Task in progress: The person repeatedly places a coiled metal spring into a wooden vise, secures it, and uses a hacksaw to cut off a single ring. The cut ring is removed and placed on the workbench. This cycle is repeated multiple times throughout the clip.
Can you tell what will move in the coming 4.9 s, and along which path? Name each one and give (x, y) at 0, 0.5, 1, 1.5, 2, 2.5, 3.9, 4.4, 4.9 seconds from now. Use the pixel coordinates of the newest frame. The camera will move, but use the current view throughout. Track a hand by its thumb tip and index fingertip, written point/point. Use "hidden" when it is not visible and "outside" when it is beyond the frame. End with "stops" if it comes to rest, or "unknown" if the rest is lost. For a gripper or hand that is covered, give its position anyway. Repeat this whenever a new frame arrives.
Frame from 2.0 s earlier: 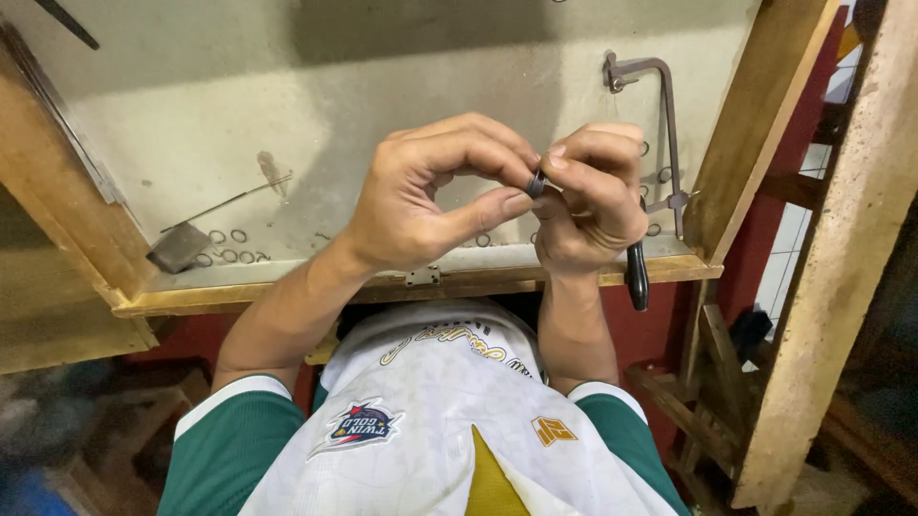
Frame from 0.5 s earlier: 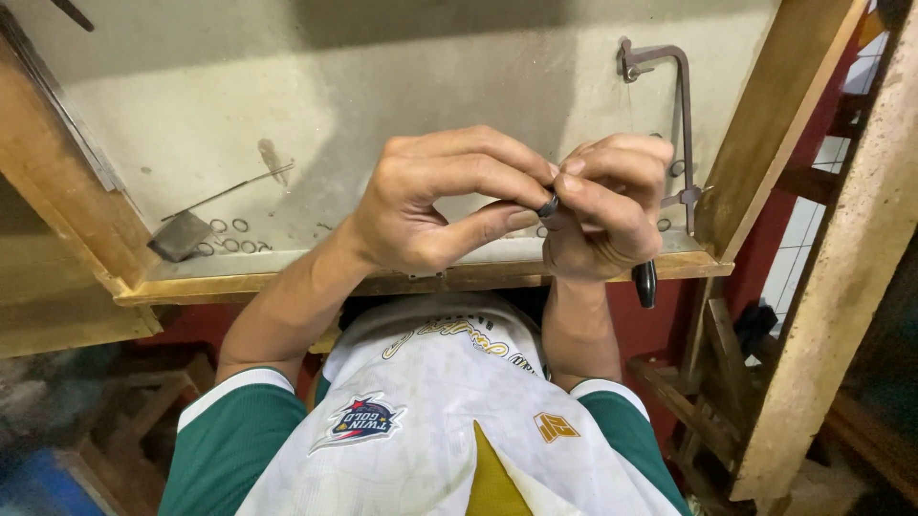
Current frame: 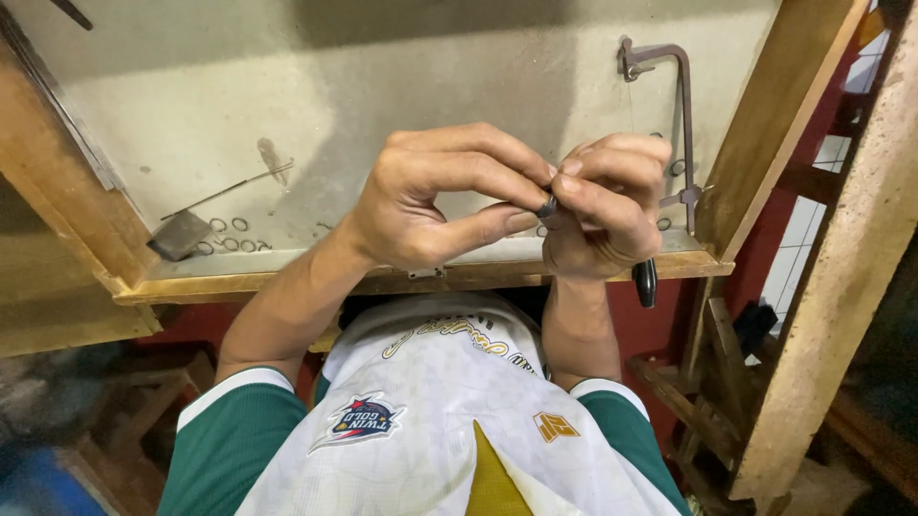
short dark wire coil: (546, 206) (547, 208) (547, 173) (547, 169) (548, 213) (547, 215) hidden hidden hidden
left hand: (535, 214)/(544, 204) (534, 212)/(543, 205) (537, 189)/(541, 176) (537, 184)/(541, 173) (535, 215)/(544, 210) (531, 216)/(542, 212) outside unknown
right hand: (558, 199)/(562, 185) (560, 198)/(562, 188) (543, 184)/(558, 155) (543, 181)/(556, 151) (564, 204)/(563, 191) (562, 208)/(560, 194) (565, 75)/(590, 44) outside outside

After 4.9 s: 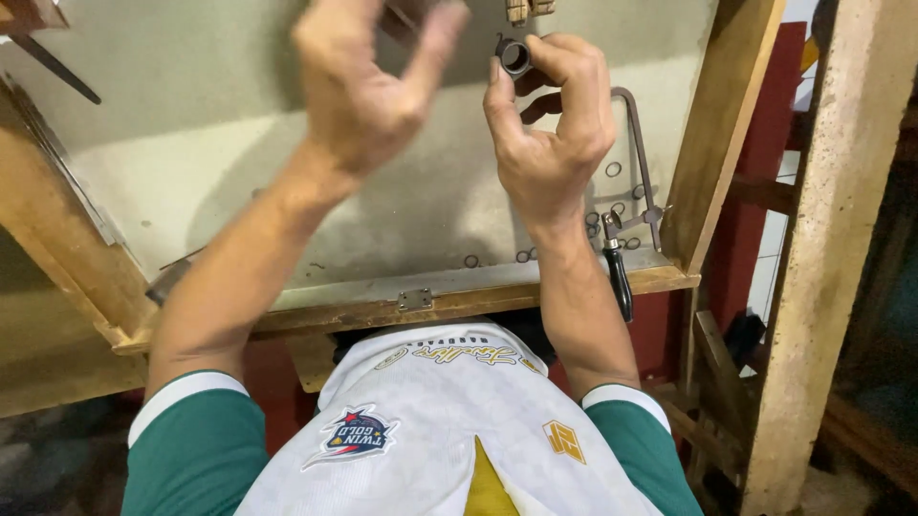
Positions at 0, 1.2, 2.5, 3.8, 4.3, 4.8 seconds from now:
coiled metal spring: (514, 57) (518, 46) (521, 39) stops
right hand: (506, 63)/(527, 50) (517, 52)/(536, 53) (526, 39)/(536, 47) (535, 27)/(538, 32) stops

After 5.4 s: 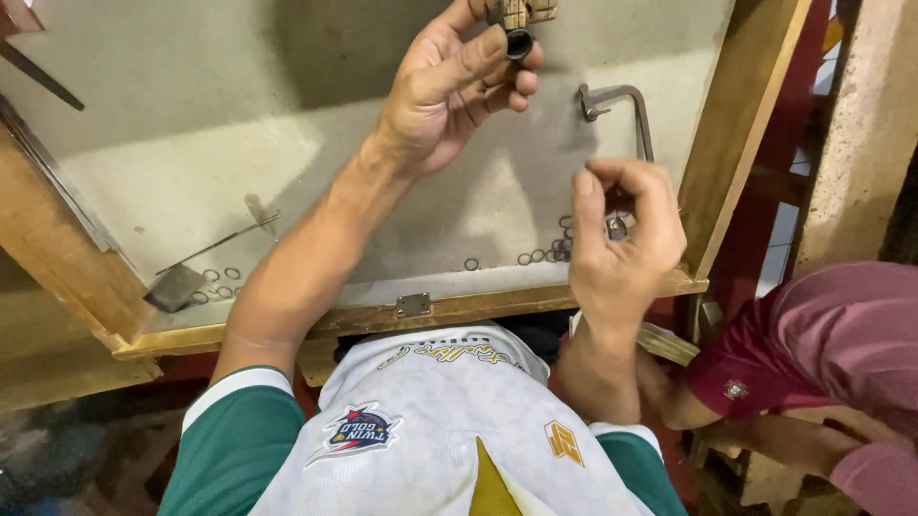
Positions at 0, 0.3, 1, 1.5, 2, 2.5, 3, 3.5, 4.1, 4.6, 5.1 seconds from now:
black-handled hacksaw: (647, 155) (655, 188) (630, 69) (623, 57) (625, 56) (624, 74) (563, 109) (530, 124) (541, 150) (539, 123) (536, 139)
left hand: (501, 44)/(514, 16) (503, 42)/(512, 17) (493, 48)/(512, 2) (495, 49)/(511, 3) (501, 43)/outside (500, 41)/outside (490, 34)/(512, 3) (494, 38)/(511, 4) (491, 44)/outside stops
right hand: (592, 172)/(593, 173) (600, 261)/(635, 258) (547, 153)/(568, 115) (546, 143)/(566, 106) (549, 139)/(565, 100) (524, 160)/(541, 121) (515, 169)/(536, 132) (508, 190)/(510, 175) (510, 210)/(526, 179) (507, 191)/(522, 156) (507, 199)/(522, 164)

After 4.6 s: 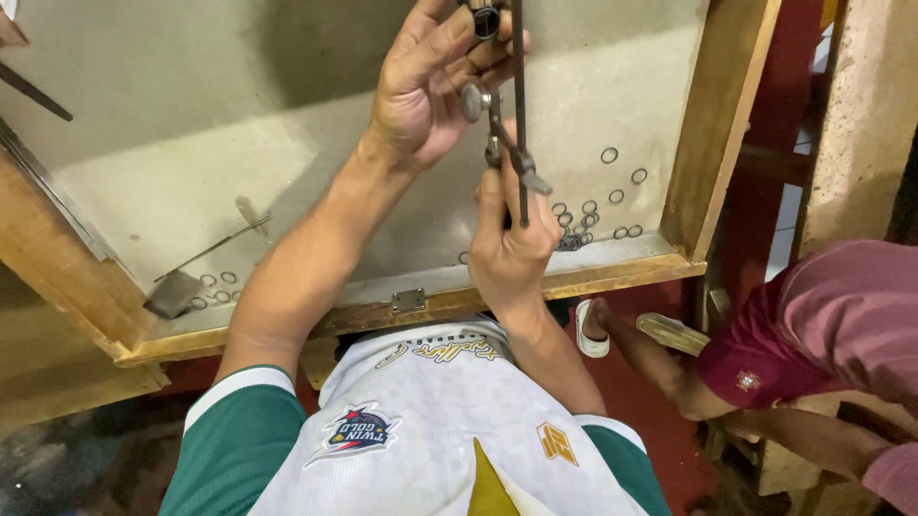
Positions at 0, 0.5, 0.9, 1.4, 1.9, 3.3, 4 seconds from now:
black-handled hacksaw: (519, 109) (517, 125) (521, 101) (511, 136) (516, 129) (513, 92) (538, 158)
left hand: (463, 27)/outside (464, 27)/outside (470, 31)/outside (466, 26)/outside (469, 28)/outside (467, 25)/outside (465, 121)/(472, 98)
right hand: (492, 180)/(505, 143) (492, 189)/(505, 152) (491, 174)/(505, 134) (490, 198)/(500, 166) (494, 192)/(505, 154) (491, 167)/(496, 137) (491, 224)/(506, 186)

